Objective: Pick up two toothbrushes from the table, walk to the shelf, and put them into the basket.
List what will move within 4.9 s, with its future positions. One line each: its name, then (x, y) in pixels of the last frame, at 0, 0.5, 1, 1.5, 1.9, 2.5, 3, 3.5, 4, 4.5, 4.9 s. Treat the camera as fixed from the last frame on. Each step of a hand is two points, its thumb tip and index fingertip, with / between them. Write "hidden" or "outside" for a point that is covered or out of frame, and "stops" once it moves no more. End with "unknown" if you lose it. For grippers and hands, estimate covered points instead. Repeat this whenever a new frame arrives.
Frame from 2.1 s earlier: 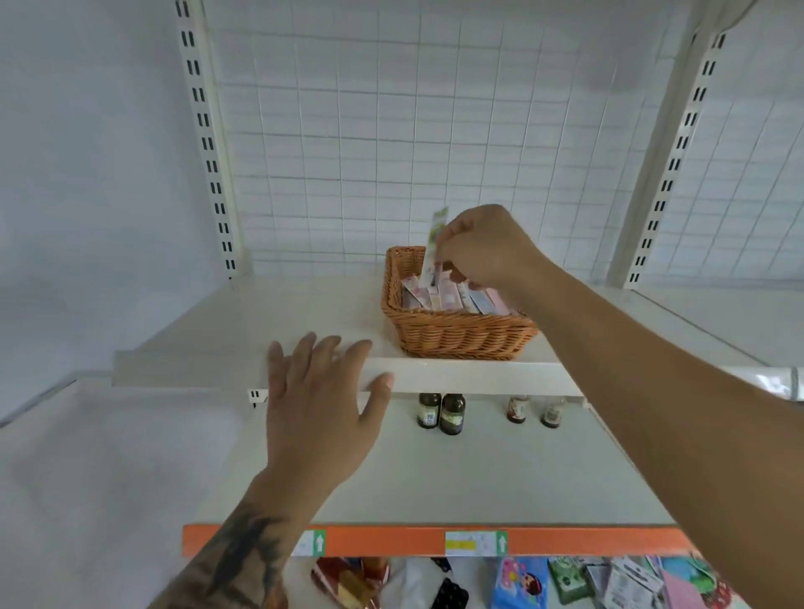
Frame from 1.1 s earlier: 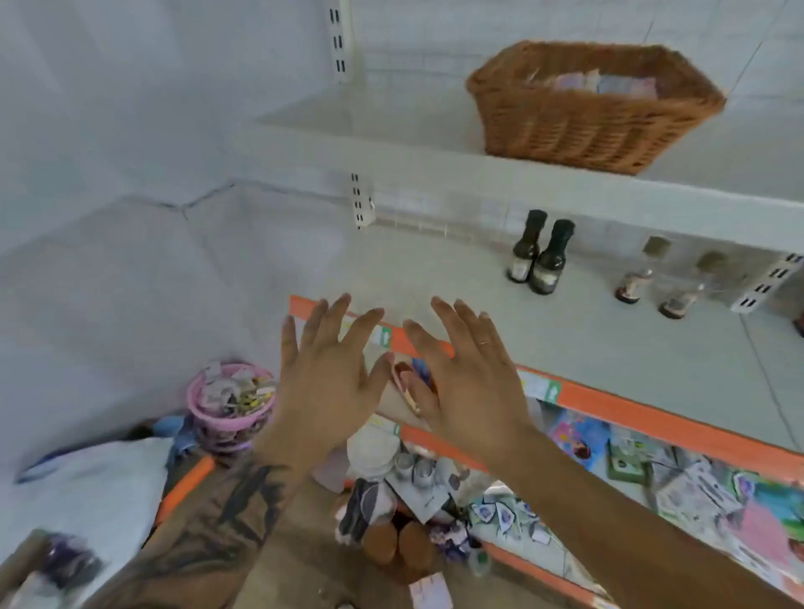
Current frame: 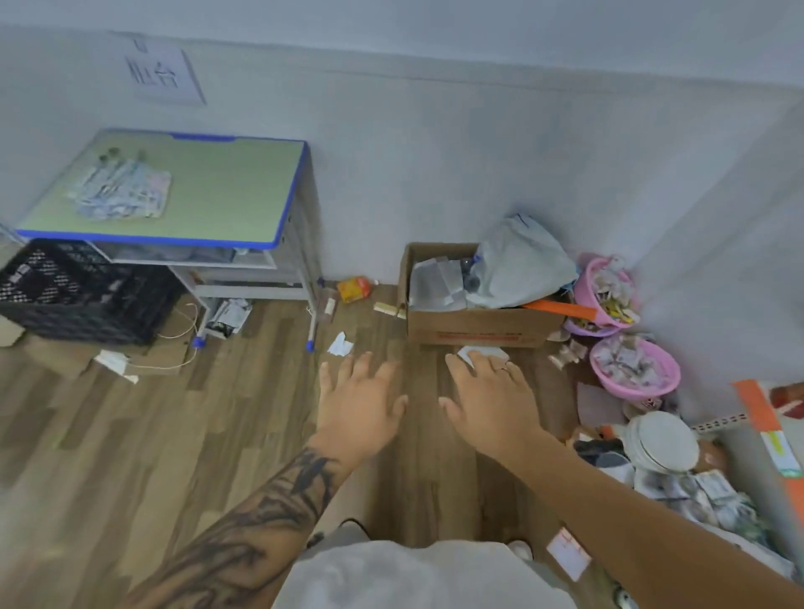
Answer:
pink toothbrush pack: hidden (156, 193) (156, 193) (156, 193) (156, 193) (162, 195) (129, 162) (121, 167) (117, 163) (160, 170) (189, 217)
cream and yellow toothbrush pack: hidden hidden hidden hidden hidden (140, 166) (140, 166) (140, 166) (135, 172) (142, 164) (159, 202)
left hand: (405, 391)/(395, 353) (269, 364)/(261, 338) (141, 270)/(131, 257) (130, 225)/(122, 221) (122, 203)/(121, 198) (112, 181)/(119, 175) (126, 155)/(131, 163) (118, 159)/(125, 163) (113, 158)/(115, 159) (150, 170)/(153, 166) (175, 215)/(182, 217)
right hand: (442, 394)/(450, 353) (307, 357)/(319, 328) (183, 274)/(193, 261) (162, 225)/(173, 216) (138, 197)/(158, 197) (156, 201)/(164, 202) (113, 167)/(118, 167) (156, 197)/(164, 197) (158, 201)/(152, 195) (154, 194)/(159, 194) (174, 235)/(180, 239)

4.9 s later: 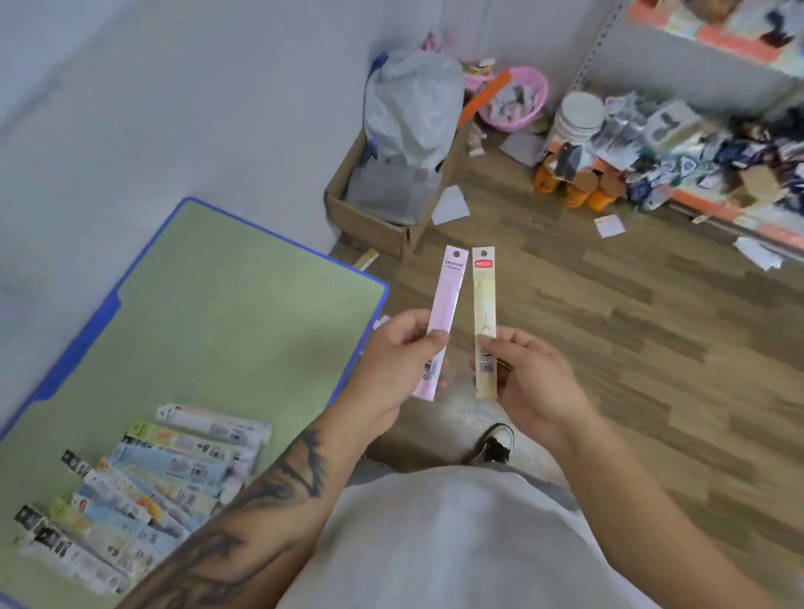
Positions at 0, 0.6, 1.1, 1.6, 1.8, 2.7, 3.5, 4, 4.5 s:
pink toothbrush pack: (441, 321) (724, 312) (791, 226) outside outside outside outside outside outside
cream and yellow toothbrush pack: (485, 323) outside outside outside outside outside outside outside outside
left hand: (440, 338)/(448, 327) (733, 322)/(732, 309) (796, 234)/(796, 229) outside outside outside outside outside outside
right hand: (478, 344)/(478, 340) (779, 343)/(769, 340) outside outside outside outside outside outside outside

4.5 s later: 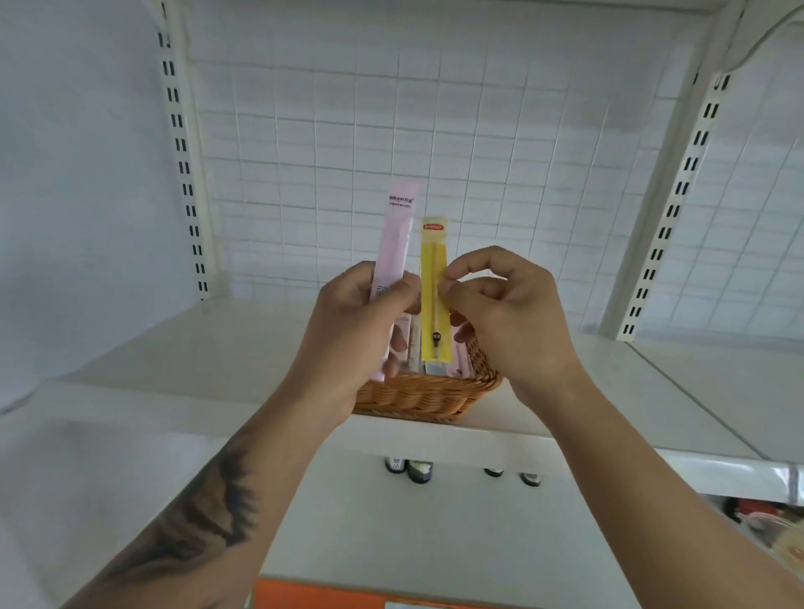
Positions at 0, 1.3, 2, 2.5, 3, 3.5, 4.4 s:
pink toothbrush pack: (391, 270) (443, 246) (449, 343) (453, 366) hidden hidden hidden
cream and yellow toothbrush pack: (435, 291) hidden (429, 343) (429, 343) hidden hidden hidden
left hand: (414, 278)/(416, 286) (413, 277)/(424, 279) (404, 399)/(398, 359) (384, 516)/(366, 433) outside unknown
right hand: (451, 290)/(450, 282) (450, 288)/(449, 276) (451, 359)/(450, 353) (425, 472)/(443, 414) outside unknown

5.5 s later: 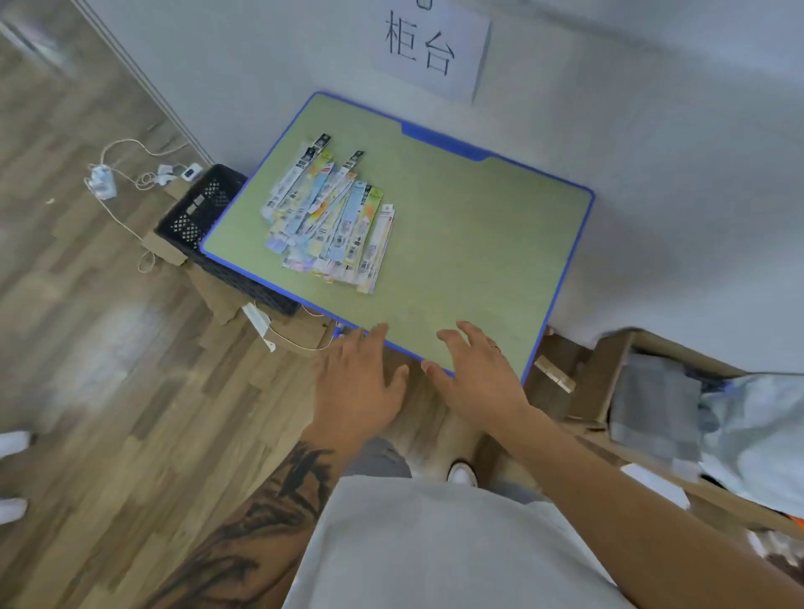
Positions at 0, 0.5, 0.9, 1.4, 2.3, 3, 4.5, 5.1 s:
white toothbrush pack: (376, 246) (376, 246) (377, 239) (360, 232) (313, 254) (438, 447) outside hidden
yellow toothbrush pack: hidden hidden hidden (374, 228) (383, 236) (492, 488) outside hidden
left hand: (404, 364)/(382, 323) (329, 259)/(325, 227) (324, 252)/(326, 226) (346, 233)/(346, 229) (317, 251)/(323, 260) (443, 450)/(445, 467) outside unknown
right hand: (427, 361)/(441, 332) (359, 274)/(377, 268) (366, 260)/(382, 263) (343, 254)/(350, 264) (382, 272)/(385, 279) (477, 512)/(456, 534) outside unknown

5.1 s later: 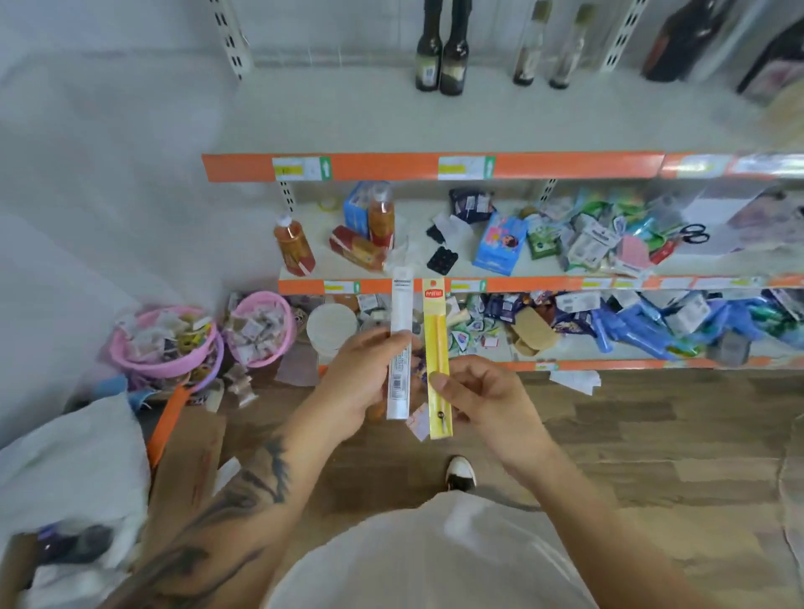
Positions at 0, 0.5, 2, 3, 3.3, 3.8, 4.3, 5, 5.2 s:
white toothbrush pack: (400, 342) (491, 53) outside outside outside outside hidden hidden hidden
yellow toothbrush pack: (437, 359) (526, 77) outside outside outside outside hidden hidden hidden
left hand: (408, 337)/(418, 342) (475, 69)/(499, 79) outside outside outside outside (427, 77)/outside (383, 538)/(327, 504) outside
right hand: (432, 373)/(430, 381) (527, 100)/(514, 117) outside outside outside outside (466, 48)/outside (413, 515)/(390, 459) outside

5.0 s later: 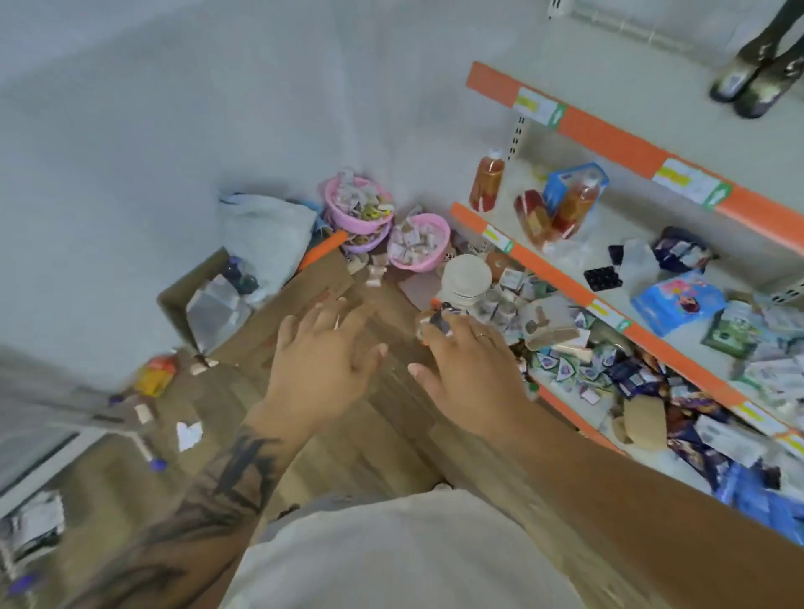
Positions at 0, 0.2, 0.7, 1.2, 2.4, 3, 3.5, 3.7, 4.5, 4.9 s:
left hand: (385, 348)/(372, 310) (274, 406)/(259, 361) outside outside outside outside outside outside outside outside
right hand: (412, 364)/(427, 328) (302, 398)/(313, 354) outside outside outside outside outside outside outside outside

